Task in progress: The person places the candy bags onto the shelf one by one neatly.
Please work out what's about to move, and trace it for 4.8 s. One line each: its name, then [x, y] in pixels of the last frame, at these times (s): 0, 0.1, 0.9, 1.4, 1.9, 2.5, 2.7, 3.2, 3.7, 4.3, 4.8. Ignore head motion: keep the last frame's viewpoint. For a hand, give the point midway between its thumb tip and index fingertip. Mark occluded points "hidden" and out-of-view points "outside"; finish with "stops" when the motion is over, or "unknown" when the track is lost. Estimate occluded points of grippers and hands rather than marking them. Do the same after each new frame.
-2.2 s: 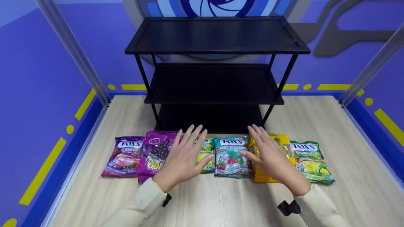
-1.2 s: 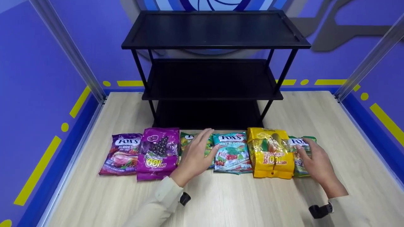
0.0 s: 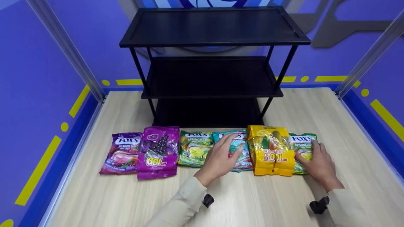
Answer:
green Fox's Spring Tea candy bag: [306, 153] [306, 153] [307, 152] [312, 152] [317, 150] [310, 146] [305, 144] [293, 142] [278, 142] [267, 143] [260, 144]
right hand: [304, 149] [304, 148] [306, 147] [317, 147] [323, 145] [316, 141] [313, 140] [299, 138] [284, 139] [273, 139] [273, 137]

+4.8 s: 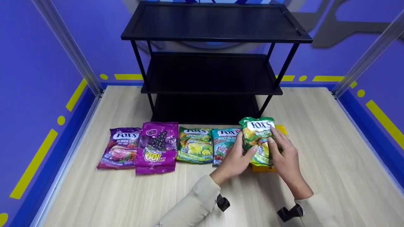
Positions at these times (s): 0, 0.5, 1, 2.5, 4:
green Fox's Spring Tea candy bag: [259, 141] [254, 141] [252, 139] [254, 127] [264, 89]
left hand: [251, 139] [249, 138] [245, 137] [242, 129] [247, 106]
right hand: [272, 135] [267, 136] [266, 135] [268, 132] [279, 97]

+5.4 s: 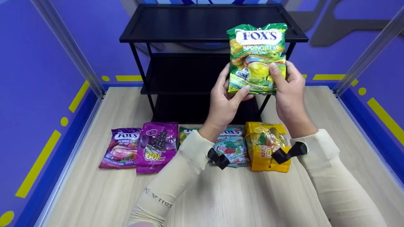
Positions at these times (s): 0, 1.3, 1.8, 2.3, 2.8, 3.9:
green Fox's Spring Tea candy bag: [257, 59] [256, 44] [256, 42] [256, 39] [255, 35] [251, 28]
left hand: [242, 77] [241, 56] [241, 56] [236, 55] [238, 56] [234, 48]
right hand: [273, 64] [274, 61] [274, 56] [274, 49] [275, 46] [278, 46]

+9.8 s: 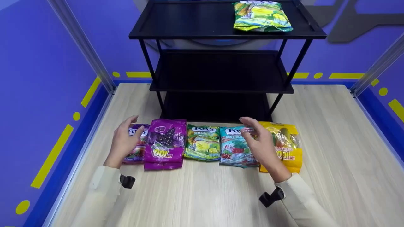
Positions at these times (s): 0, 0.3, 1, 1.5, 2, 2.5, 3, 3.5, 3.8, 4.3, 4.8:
purple Fox's Berries candy bag: [132, 144] [132, 144] [132, 144] [132, 144] [132, 144] [132, 144] [131, 143] [131, 141] [129, 139] [130, 135] [140, 133]
left hand: [143, 124] [142, 130] [142, 139] [142, 141] [143, 141] [141, 139] [140, 139] [138, 137] [135, 136] [135, 131] [145, 128]
right hand: [243, 127] [243, 128] [239, 137] [235, 146] [234, 152] unknown

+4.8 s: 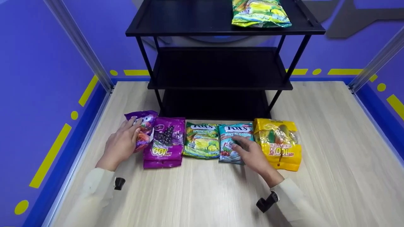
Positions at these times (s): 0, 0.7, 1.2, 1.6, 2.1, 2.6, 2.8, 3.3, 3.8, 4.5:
purple Fox's Berries candy bag: [138, 132] [165, 134] [181, 137] [193, 140] [205, 144] [209, 147] [210, 148] [214, 146] [218, 144] [218, 143]
left hand: [143, 126] [170, 128] [186, 132] [199, 135] [211, 140] [215, 144] [215, 144] [204, 137] [203, 143] [204, 146]
right hand: [234, 143] [226, 145] [218, 146] [218, 142] [217, 141] [219, 143] [220, 143] [227, 138] [231, 134] [232, 133]

